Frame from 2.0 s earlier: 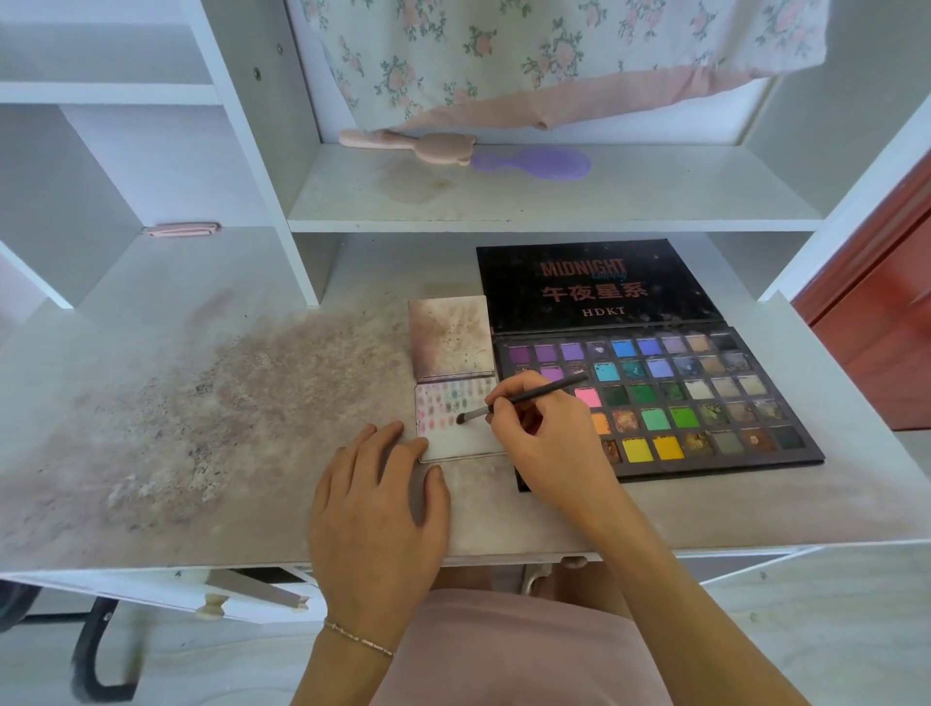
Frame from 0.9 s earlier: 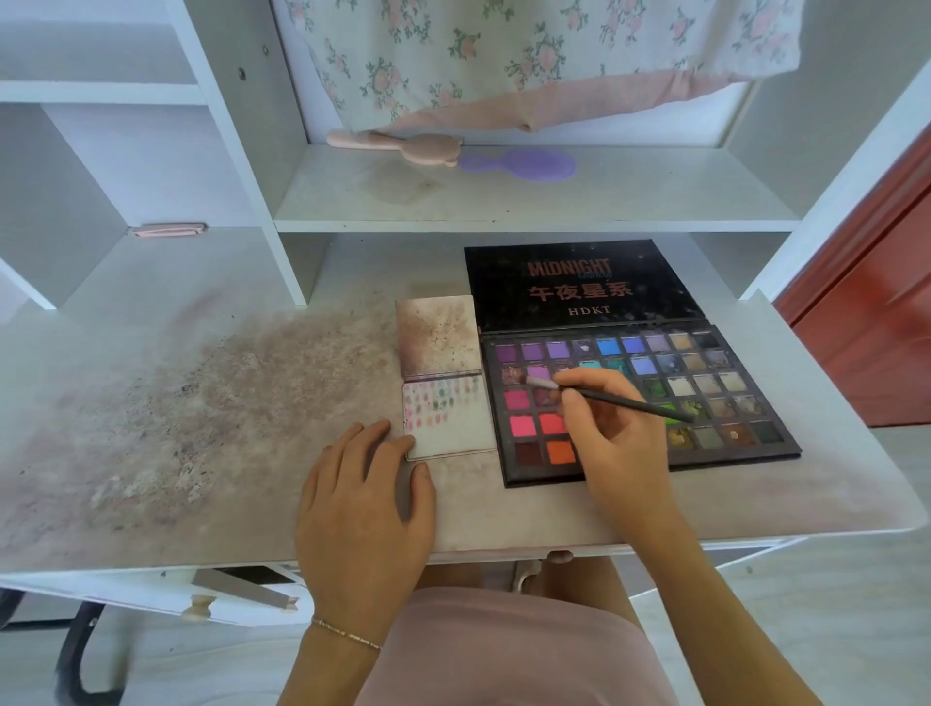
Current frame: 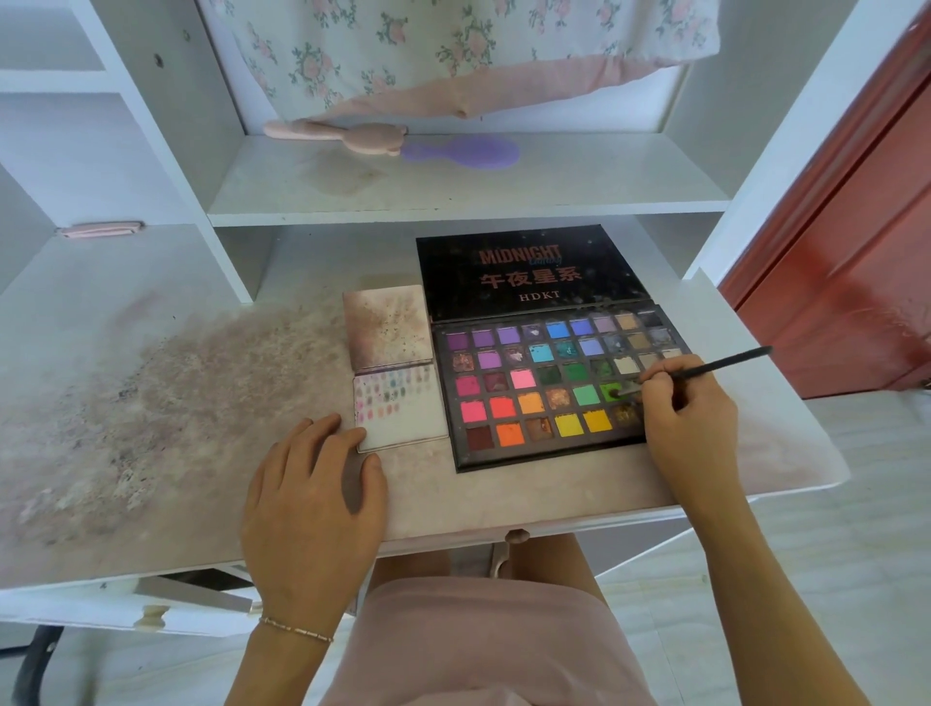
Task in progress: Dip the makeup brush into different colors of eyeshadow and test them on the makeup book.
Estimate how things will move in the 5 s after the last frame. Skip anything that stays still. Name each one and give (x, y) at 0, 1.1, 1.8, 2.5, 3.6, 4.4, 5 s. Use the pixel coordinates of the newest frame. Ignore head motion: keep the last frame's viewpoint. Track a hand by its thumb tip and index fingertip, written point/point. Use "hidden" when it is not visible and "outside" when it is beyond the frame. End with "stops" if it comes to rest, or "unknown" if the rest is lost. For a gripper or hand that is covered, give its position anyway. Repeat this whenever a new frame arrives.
black makeup brush: (691, 373) (594, 380) (463, 370) (462, 373) (597, 377) (720, 373) (715, 378)
left hand: (370, 456)/(356, 441) (369, 458)/(355, 444) (367, 458)/(358, 443) (365, 458)/(357, 447) (399, 465)/(391, 438) (467, 447)/(458, 426) (466, 449)/(458, 427)
right hand: (652, 369)/(643, 384) (552, 379)/(545, 380) (434, 371)/(430, 375) (431, 377)/(431, 379) (555, 370)/(542, 361) (683, 368)/(671, 373) (671, 373)/(663, 377)

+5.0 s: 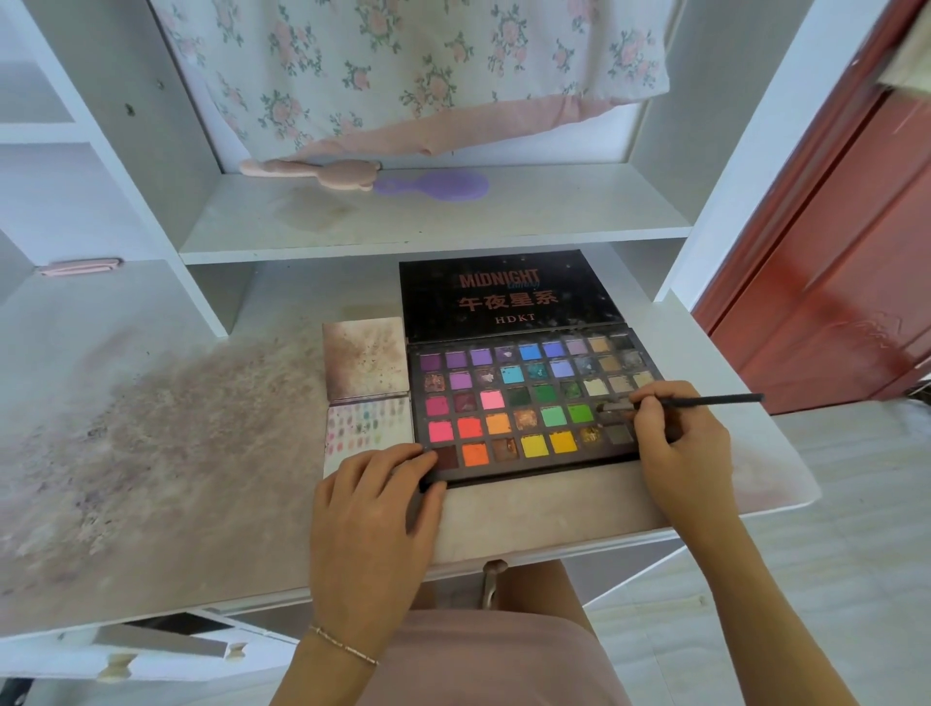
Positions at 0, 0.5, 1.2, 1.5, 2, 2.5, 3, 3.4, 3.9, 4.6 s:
black makeup brush: (681, 402) (522, 409) (444, 413) (444, 414) (442, 416) (471, 401) (621, 410) (712, 396) (703, 395) (529, 403)
left hand: (438, 479)/(431, 458) (398, 491)/(394, 466) (385, 489)/(382, 468) stops
right hand: (639, 397)/(630, 402) (488, 405)/(475, 411) (413, 416)/(405, 414) (414, 419)/(405, 419) (413, 419)/(404, 420) (437, 395)/(421, 382) (567, 401)/(560, 397) (675, 391)/(660, 391) (662, 391)/(648, 401) (486, 408)/(477, 411)

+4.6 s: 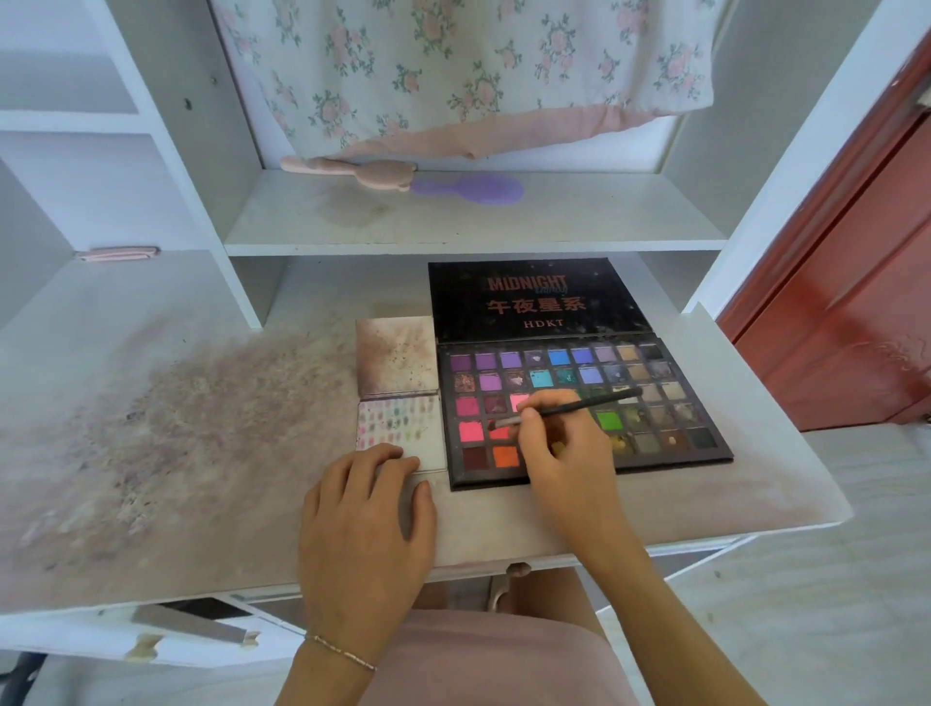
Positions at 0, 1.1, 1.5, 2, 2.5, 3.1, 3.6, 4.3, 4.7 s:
black makeup brush: (564, 408) (483, 411) (482, 413) (485, 409) (596, 416) (760, 427) (754, 422) (622, 431) (496, 418)
right hand: (519, 410)/(513, 413) (445, 417)/(438, 416) (446, 417)/(438, 418) (448, 410)/(439, 404) (550, 406)/(539, 398) (728, 412)/(715, 403) (717, 410)/(705, 407) (575, 421)/(570, 420) (459, 418)/(456, 418)

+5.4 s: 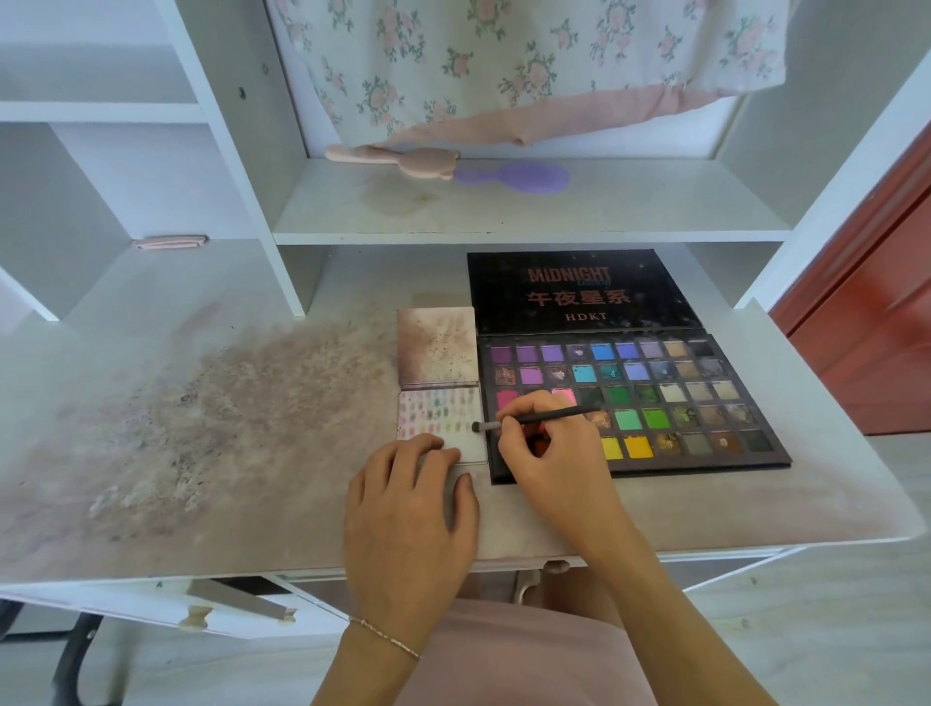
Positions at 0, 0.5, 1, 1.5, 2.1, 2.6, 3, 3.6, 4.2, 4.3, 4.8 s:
black makeup brush: (538, 416) (537, 418) (625, 435) (599, 435) (562, 422) (470, 431) (467, 434) (465, 434) (599, 419) (636, 406) (613, 411)
left hand: (463, 475)/(452, 461) (462, 477)/(451, 464) (459, 479)/(452, 466) (457, 482)/(451, 466) (404, 493)/(394, 465) (398, 490)/(394, 461) stops
right hand: (501, 417)/(494, 413) (501, 416)/(494, 415) (580, 422)/(567, 415) (549, 436)/(536, 448) (517, 423)/(512, 421) (433, 433)/(429, 434) (429, 439)/(426, 438) (429, 437)/(425, 437) (558, 409)/(544, 401) (591, 406)/(575, 406) (571, 421)/(559, 429)

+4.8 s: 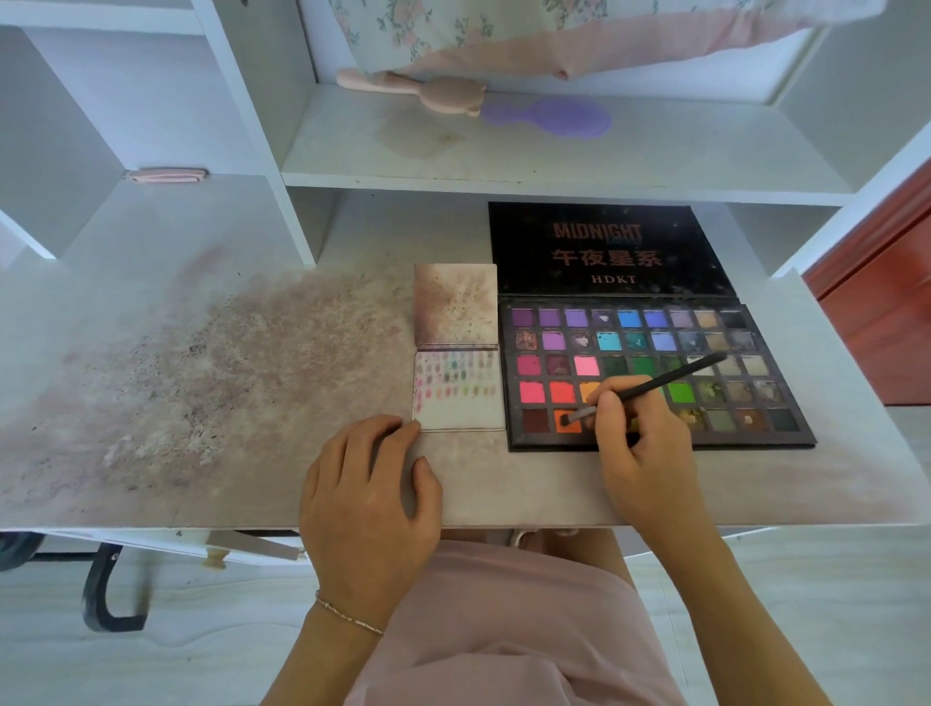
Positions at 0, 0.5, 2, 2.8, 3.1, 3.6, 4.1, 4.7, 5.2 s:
black makeup brush: (644, 387) (647, 388) (489, 390) (490, 389) (493, 388) (604, 391) (700, 406) (691, 410) (581, 397)
right hand: (598, 394)/(586, 403) (601, 395)/(590, 403) (450, 393)/(450, 397) (450, 391)/(448, 394) (453, 388)/(445, 391) (557, 377)/(538, 385) (652, 397)/(633, 418) (638, 400)/(625, 414) (534, 394)/(526, 399)

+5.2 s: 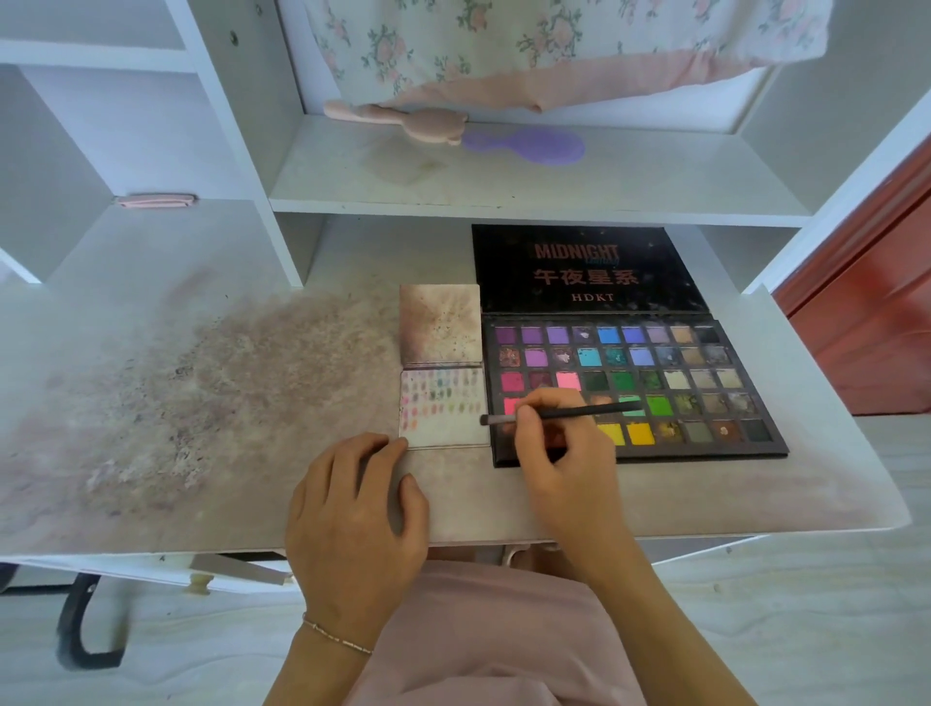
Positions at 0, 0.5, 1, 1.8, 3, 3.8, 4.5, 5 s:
black makeup brush: (561, 412) (484, 405) (484, 405) (485, 406) (705, 427) (703, 434) (530, 416) (496, 419)
right hand: (517, 409)/(509, 415) (446, 406)/(447, 407) (447, 407)/(446, 410) (450, 407)/(447, 408) (656, 424)/(640, 415) (656, 433)/(642, 428) (486, 411)/(484, 411) (454, 419)/(454, 417)

